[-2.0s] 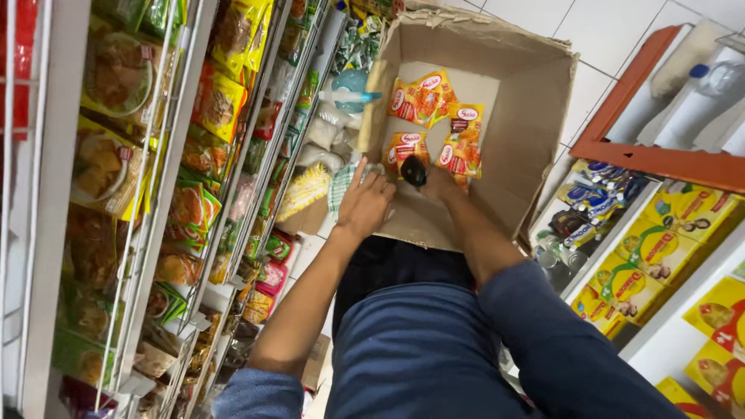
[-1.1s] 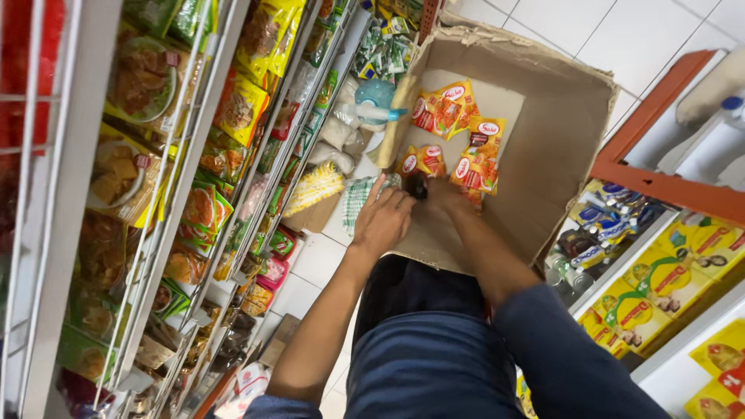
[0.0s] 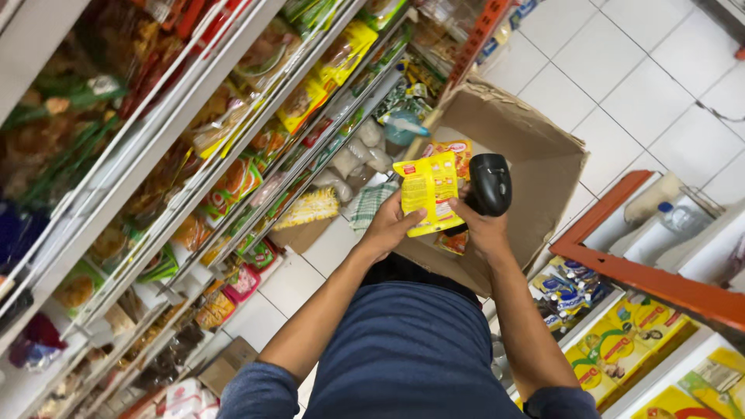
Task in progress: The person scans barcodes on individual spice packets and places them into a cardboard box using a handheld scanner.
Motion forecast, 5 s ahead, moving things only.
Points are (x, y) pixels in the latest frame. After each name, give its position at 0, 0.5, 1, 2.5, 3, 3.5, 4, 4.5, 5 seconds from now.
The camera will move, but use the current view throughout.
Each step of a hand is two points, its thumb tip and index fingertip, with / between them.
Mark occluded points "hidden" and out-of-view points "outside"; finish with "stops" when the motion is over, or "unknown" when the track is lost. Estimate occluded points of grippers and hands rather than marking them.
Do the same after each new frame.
black handheld barcode scanner: (489, 186) (405, 236) (405, 209) (275, 283) (260, 286) (251, 254) (265, 257) (270, 235) (256, 238)
green and white checked cloth: (369, 205) (369, 205) (369, 205) (264, 233) (236, 255) (251, 260) (267, 272) (274, 276) (281, 281)
orange and yellow Sasa spice packet: (430, 193) (368, 179) (337, 208) (221, 276) (224, 298) (224, 293) (229, 305) (232, 271) (221, 262)
left hand: (425, 212)/(425, 189) (368, 195)/(362, 174) (338, 211)/(333, 199) (225, 277)/(230, 260) (212, 280)/(220, 262) (207, 298)/(215, 282) (213, 289)/(228, 266) (217, 278)/(217, 264) (233, 278)/(226, 263)
right hand: (452, 203)/(464, 189) (399, 264)/(398, 244) (391, 233)/(397, 221) (286, 298)/(262, 264) (263, 318)/(253, 293) (247, 287)/(241, 260) (257, 279)/(251, 254) (263, 265)/(260, 244) (246, 269)/(242, 253)

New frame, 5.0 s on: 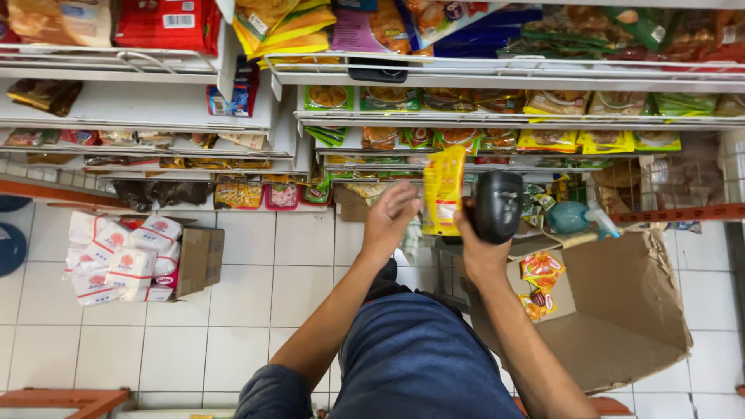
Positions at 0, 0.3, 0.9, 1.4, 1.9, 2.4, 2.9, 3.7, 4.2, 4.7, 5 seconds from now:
black handheld barcode scanner: (496, 208) (475, 205) (528, 178) (583, 35) outside outside (566, 196) (576, 351) (502, 290) (483, 277) (503, 283)
green and white checked cloth: (412, 236) (403, 211) (377, 135) (372, 111) (348, 56) (346, 65) (499, 162) (529, 277) (523, 262) (515, 249) (524, 253)
orange and yellow Sasa spice packet: (443, 191) (410, 200) (447, 136) outside outside outside stops
left hand: (413, 204)/(411, 187) (397, 211)/(412, 202) (413, 166)/(412, 142) (391, 53)/outside (374, 34)/outside (377, 35)/outside (533, 176)/(547, 165) (543, 318)/(542, 315) (541, 297)/(537, 296) (535, 281)/(532, 281) (545, 284)/(542, 283)
right hand: (453, 215)/(464, 203) (444, 217)/(448, 205) (470, 178)/(489, 163) (491, 49)/outside outside outside (530, 197)/(547, 184) (560, 340)/(561, 339) (494, 293)/(494, 295) (478, 281)/(479, 277) (495, 283)/(491, 281)

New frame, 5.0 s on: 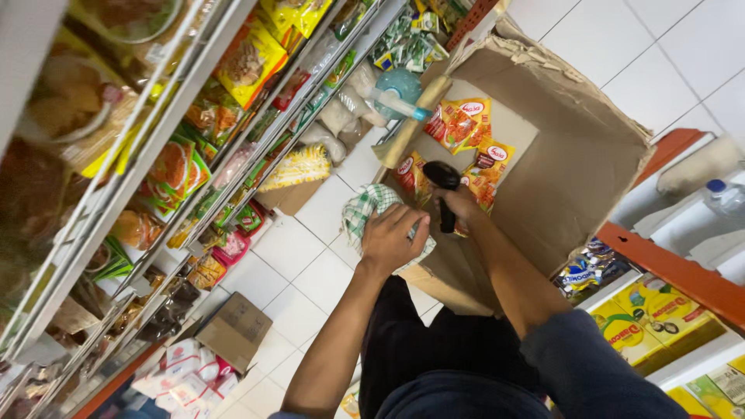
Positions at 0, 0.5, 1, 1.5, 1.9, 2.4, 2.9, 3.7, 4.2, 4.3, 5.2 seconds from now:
black handheld barcode scanner: (442, 180) (490, 263) (404, 317) (326, 306) (353, 322) (337, 334) (289, 386) (316, 335) (295, 345) (290, 351) (168, 350)
green and white checked cloth: (369, 213) (363, 301) (306, 352) (211, 361) (230, 391) (266, 395) (251, 413) (161, 391) (219, 385) (261, 379) outside
orange and yellow Sasa spice packet: (413, 175) (424, 244) (297, 309) (269, 356) (282, 341) (250, 359) (226, 380) (233, 415) (212, 397) (206, 405) outside
left hand: (425, 218)/(422, 219) (390, 248)/(394, 232) (284, 296)/(286, 269) (264, 366)/(257, 368) (250, 389)/(239, 368) (256, 346)/(248, 317) (227, 358)/(231, 334) (235, 405)/(226, 417) (217, 367)/(199, 348) (221, 343)/(228, 318) outside
right hand: (432, 192)/(430, 190) (470, 281)/(460, 247) (379, 335)/(376, 306) (311, 317)/(308, 301) (324, 345)/(328, 310) (311, 362)/(318, 329) (277, 403)/(278, 377) (305, 349)/(305, 326) (286, 374)/(278, 347) (282, 381)/(274, 354) (171, 376)/(155, 356)

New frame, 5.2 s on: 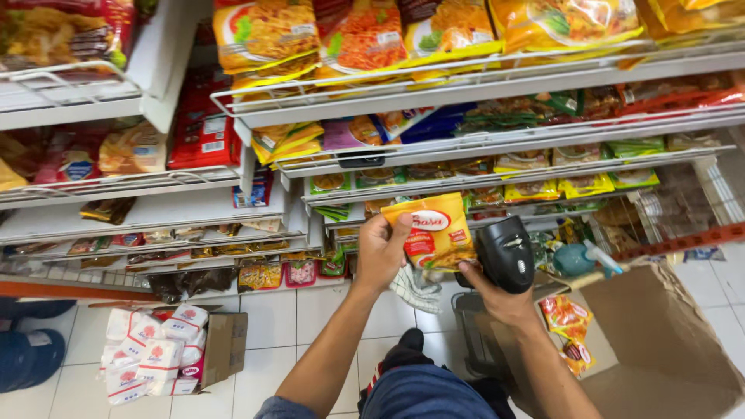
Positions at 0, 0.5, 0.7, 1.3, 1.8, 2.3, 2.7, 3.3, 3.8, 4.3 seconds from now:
black handheld barcode scanner: (505, 255) (526, 174) (527, 157) (484, 124) (398, 42) (377, 53) (358, 56) (397, 83) (506, 218) (564, 330)
green and white checked cloth: (413, 285) (390, 211) (393, 213) (370, 199) (307, 169) (303, 165) (302, 169) (299, 173) (439, 231) (499, 305)
orange and yellow Sasa spice packet: (431, 232) (431, 153) (431, 133) (357, 102) (274, 35) (264, 32) (248, 24) (231, 29) hidden hidden
left hand: (408, 217)/(415, 220) (395, 146)/(377, 124) (396, 141)/(372, 101) (352, 140)/(306, 119) (258, 67)/(231, 40) (245, 81)/(235, 65) (247, 81)/(217, 39) (263, 137)/(250, 114) (452, 209)/(457, 205) (509, 285)/(527, 257)
right hand: (463, 269)/(474, 253) (471, 193)/(486, 163) (471, 172)/(493, 144) (423, 142)/(445, 121) (343, 71)/(364, 43) (331, 88)/(346, 41) (321, 98)/(328, 66) (353, 109)/(361, 72) (476, 230)/(485, 210) (534, 323)/(547, 320)

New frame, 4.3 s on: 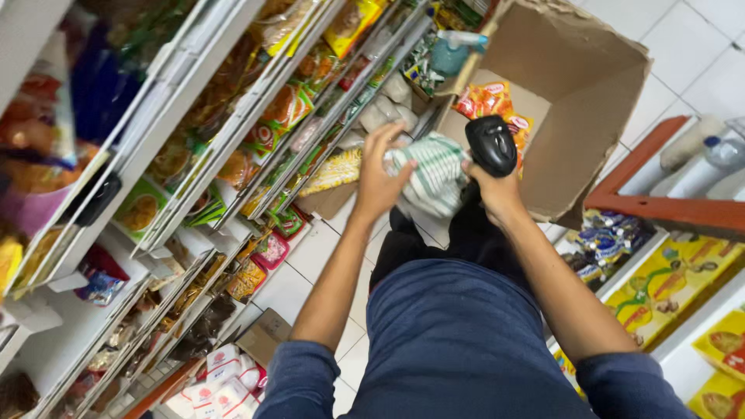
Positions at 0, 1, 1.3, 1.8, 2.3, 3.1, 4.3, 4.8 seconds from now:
black handheld barcode scanner: (490, 147) (496, 135) (490, 127) (529, 80) (527, 135) (549, 123) (574, 115) (489, 142)
green and white checked cloth: (428, 172) (447, 123) (442, 118) (461, 84) (451, 124) (425, 152) stops
orange and yellow Sasa spice packet: (485, 100) (485, 100) (485, 100) (485, 100) (485, 100) (485, 100) (526, 120) (445, 168)
left hand: (411, 164)/(401, 126) (459, 142)/(453, 121) (442, 118)/(440, 113) (426, 99)/(428, 97) (473, 144)/(466, 148) (489, 120)/(491, 116) (521, 136)/(519, 135) (423, 159)/(433, 150)
right hand: (463, 165)/(472, 151) (483, 141)/(475, 134) (478, 135)/(470, 130) (490, 92)/(503, 85) (506, 146)/(507, 144) (535, 128)/(533, 129) (571, 111)/(548, 118) (472, 167)/(468, 148)

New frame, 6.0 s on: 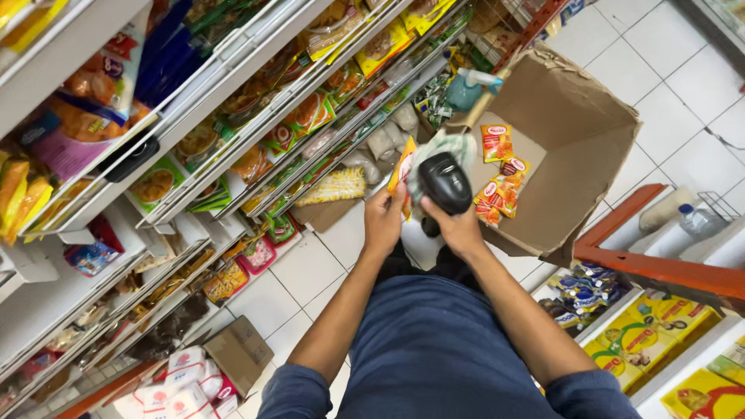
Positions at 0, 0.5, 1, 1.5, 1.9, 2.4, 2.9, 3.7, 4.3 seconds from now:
black handheld barcode scanner: (443, 185) (443, 179) (477, 181) (453, 190) (495, 184) (500, 182) (474, 182) (414, 227) (427, 158)
green and white checked cloth: (445, 152) (415, 151) (417, 184) (413, 216) (449, 171) (440, 170) stops
orange and yellow Sasa spice packet: (402, 175) (397, 170) (385, 193) (376, 214) (386, 208) (398, 205) (406, 191) (389, 170) (394, 158)
left hand: (402, 188)/(412, 192) (397, 186)/(408, 192) (360, 178)/(371, 177) (356, 182)/(367, 180) (357, 181)/(388, 176) (380, 185)/(406, 171) (403, 193)/(404, 178) (375, 176)/(383, 163) (361, 185)/(346, 158)
right hand: (423, 203)/(431, 185) (418, 200)/(423, 182) (453, 200)/(456, 177) (435, 215)/(439, 191) (480, 185)/(482, 176) (481, 189)/(480, 169) (456, 193)/(457, 182) (405, 248)/(409, 235) (397, 188)/(396, 164)

